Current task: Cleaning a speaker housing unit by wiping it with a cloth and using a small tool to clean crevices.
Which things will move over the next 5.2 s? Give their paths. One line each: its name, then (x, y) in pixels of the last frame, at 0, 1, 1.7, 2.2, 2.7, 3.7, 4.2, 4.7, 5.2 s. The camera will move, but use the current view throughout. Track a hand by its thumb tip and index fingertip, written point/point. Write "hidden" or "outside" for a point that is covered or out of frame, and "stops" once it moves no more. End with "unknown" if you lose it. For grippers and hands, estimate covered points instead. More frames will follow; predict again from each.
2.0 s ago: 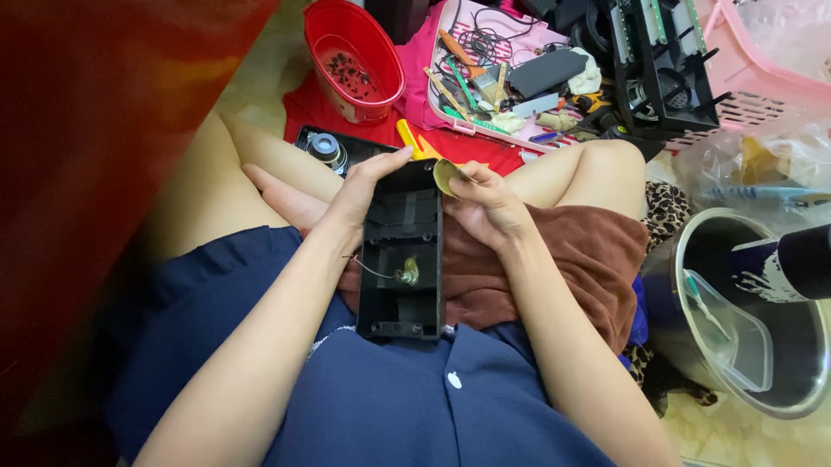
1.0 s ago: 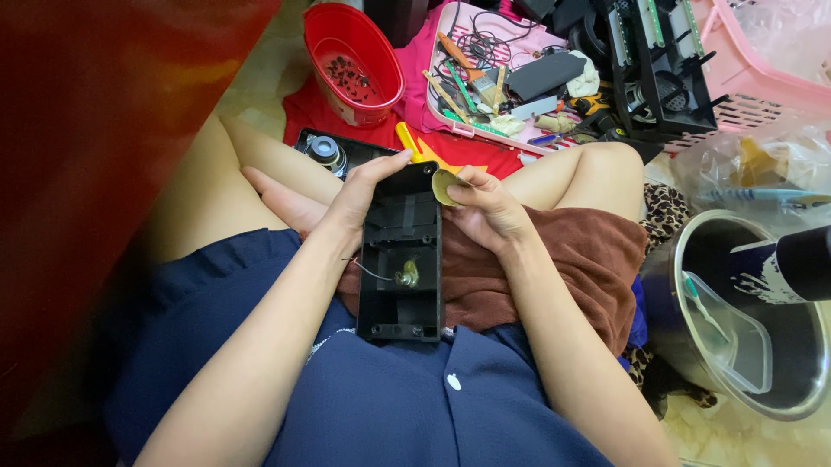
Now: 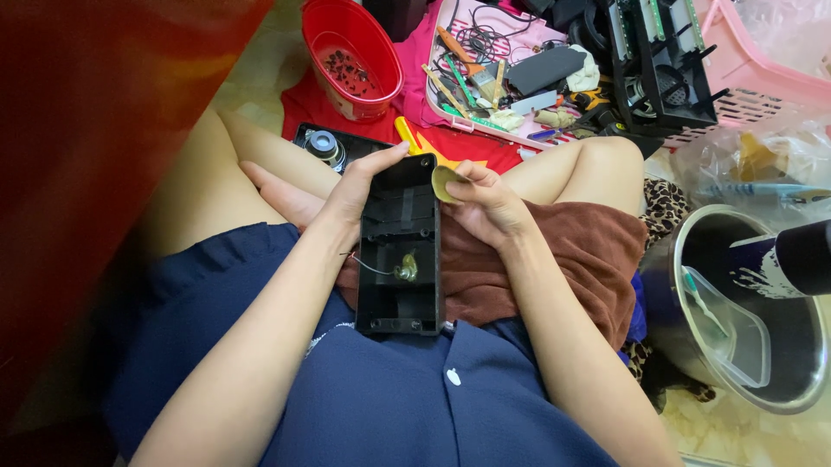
black plastic speaker housing: (400, 245) (399, 248) (401, 247) (399, 250) (395, 242) (390, 211) stops
yellowish piece of sandpaper: (445, 184) (446, 189) (452, 169) (444, 195) (441, 190) (439, 203) (436, 194) (437, 211) (436, 213)
left hand: (406, 149)/(405, 157) (406, 150)/(405, 156) (405, 149)/(407, 157) (407, 151)/(407, 160) (393, 142)/(400, 157) (339, 121)/(364, 134) (340, 107)/(345, 138) (339, 100)/(342, 136) (349, 96)/(344, 130)
right hand: (447, 186)/(455, 174) (444, 190)/(453, 179) (452, 178)/(460, 159) (446, 195)/(451, 186) (443, 192)/(451, 179) (445, 204)/(449, 190) (440, 198)/(443, 182) (438, 210)/(441, 194) (433, 212)/(435, 196)

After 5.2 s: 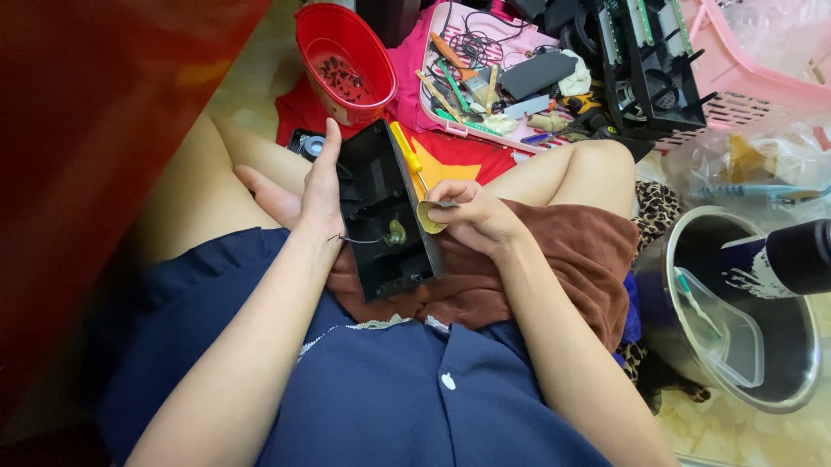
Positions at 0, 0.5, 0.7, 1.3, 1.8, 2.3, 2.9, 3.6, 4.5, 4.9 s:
yellowish piece of sandpaper: (430, 215) (425, 192) (428, 217) (427, 198) (427, 199) (431, 218) (428, 191) stops
left hand: (341, 100)/(338, 134) (344, 120)/(354, 141) (346, 123)/(363, 138) (349, 123)/(355, 135) (353, 124)/(358, 138) (351, 130)/(360, 143) (352, 130)/(356, 145) (353, 130)/(362, 144) (353, 127)/(352, 145) (355, 127)/(352, 143)
right hand: (427, 214)/(429, 199) (425, 199)/(428, 183) (426, 218)/(430, 200) (423, 207)/(427, 194) (423, 209)/(429, 194) (429, 229)/(433, 214) (422, 208)/(420, 188) stops

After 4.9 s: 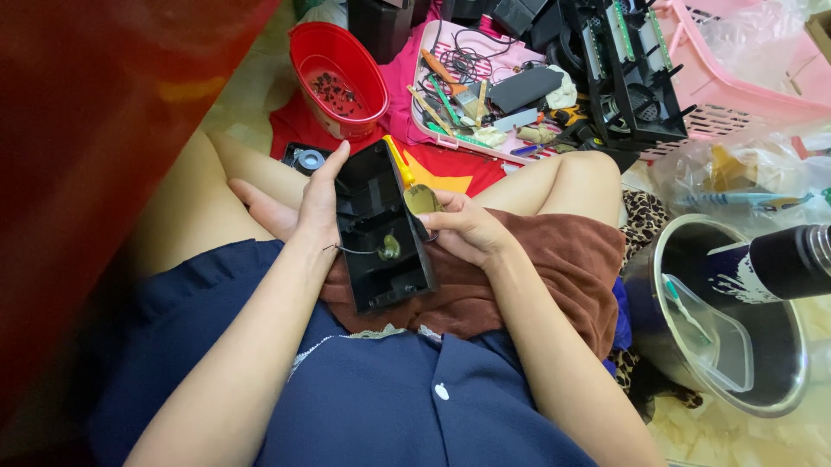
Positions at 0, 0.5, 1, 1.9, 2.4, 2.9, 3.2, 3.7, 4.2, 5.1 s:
left hand: (348, 142)/(345, 157) (346, 145)/(348, 157) (347, 145)/(349, 159) (344, 143)/(334, 165) (317, 144)/(320, 158) (313, 146)/(318, 157) (314, 146)/(321, 156) stops
right hand: (416, 222)/(410, 198) (415, 204)/(411, 184) (413, 208)/(410, 186) (416, 222)/(414, 196) (420, 227)/(421, 205) (416, 226)/(412, 205) (415, 226)/(410, 198) (414, 218)/(410, 191) stops

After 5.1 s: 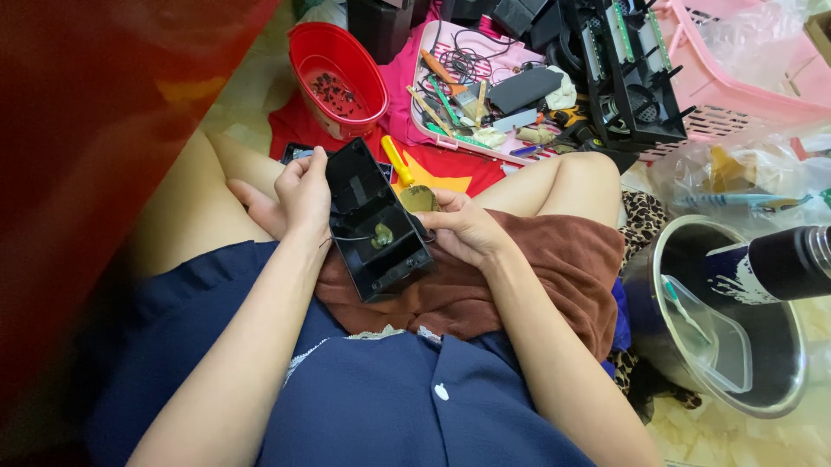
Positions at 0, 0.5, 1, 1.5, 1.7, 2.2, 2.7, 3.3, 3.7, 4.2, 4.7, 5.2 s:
black plastic speaker housing: (373, 222) (371, 218) (365, 211) (365, 215) (367, 215) (366, 213) (345, 198) stops
yellowish piece of sandpaper: (417, 201) (418, 203) (433, 214) (427, 220) (426, 217) (428, 209) (429, 209) (428, 206) (428, 205) (420, 198) (430, 205) (430, 203)
left hand: (316, 148)/(324, 159) (312, 148)/(319, 158) (294, 143)/(301, 158) (299, 143)/(308, 159) (302, 143)/(310, 158) (299, 144)/(308, 159) (258, 134)/(272, 154) (265, 139)/(277, 155) stops
right hand: (409, 219)/(408, 195) (410, 223)/(408, 198) (424, 233)/(432, 223) (418, 240)/(427, 229) (419, 239)/(418, 221) (420, 229)/(419, 209) (424, 229)/(422, 207) (416, 226)/(411, 202) (418, 224)/(415, 202) (416, 216)/(411, 188) (414, 226)/(417, 200) (417, 224)/(415, 200)

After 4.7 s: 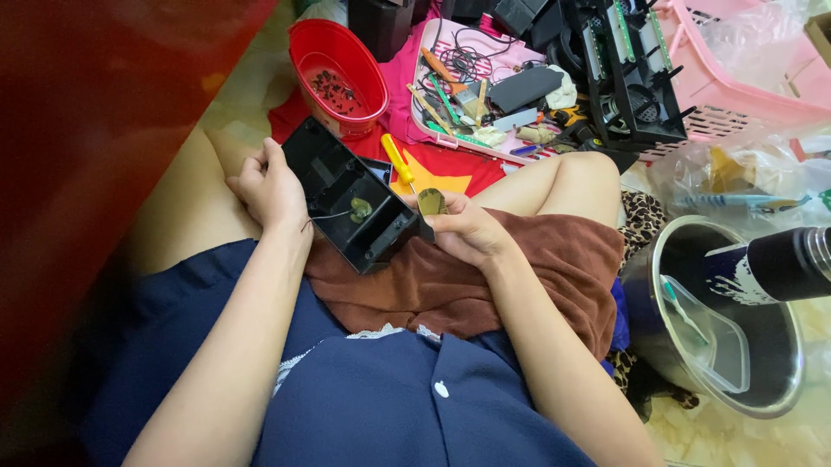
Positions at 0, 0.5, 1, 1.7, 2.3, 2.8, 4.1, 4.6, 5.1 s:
black plastic speaker housing: (351, 196) (350, 196) (350, 196) (350, 198) (352, 199) (353, 198) (389, 191) (384, 197) (381, 203)
yellowish piece of sandpaper: (430, 204) (430, 202) (428, 201) (416, 202) (418, 202) (416, 201) (294, 240) (289, 266) (279, 284)
left hand: (269, 139)/(282, 154) (269, 140)/(280, 154) (269, 139)/(280, 153) (271, 137)/(282, 154) (272, 138)/(283, 153) (273, 140)/(283, 156) (348, 160)/(343, 154) (302, 148)/(323, 153) (303, 153)/(325, 155)
right hand: (414, 225)/(417, 199) (417, 223)/(415, 198) (418, 220)/(410, 195) (408, 220)/(408, 200) (414, 220)/(410, 197) (410, 218)/(405, 195) (308, 247)/(323, 240) (313, 269)/(313, 259) (302, 285)/(306, 277)

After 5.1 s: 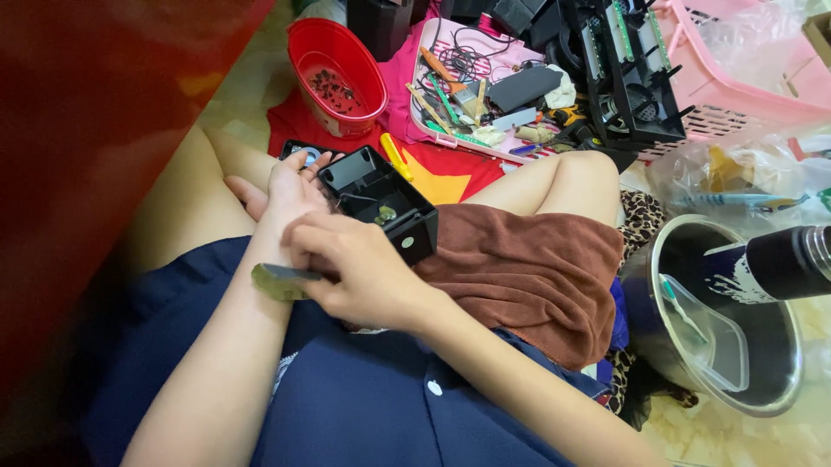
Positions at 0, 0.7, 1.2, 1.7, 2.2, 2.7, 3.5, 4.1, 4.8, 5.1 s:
black plastic speaker housing: (382, 201) (396, 210) stops
yellowish piece of sandpaper: (280, 282) (433, 222) (429, 228) (426, 232) (447, 214) (439, 228) (438, 236) (434, 242) stops
left hand: (305, 151)/(326, 153) (363, 169)/(357, 172) stops
right hand: (303, 282)/(307, 274) (431, 233)/(447, 225) (427, 241)/(441, 233) (428, 243)/(443, 235) (454, 218)/(465, 207) (451, 221)/(462, 211) (446, 226)/(458, 216) (443, 231)/(460, 228) (442, 232)/(459, 230) (438, 236)/(454, 232)

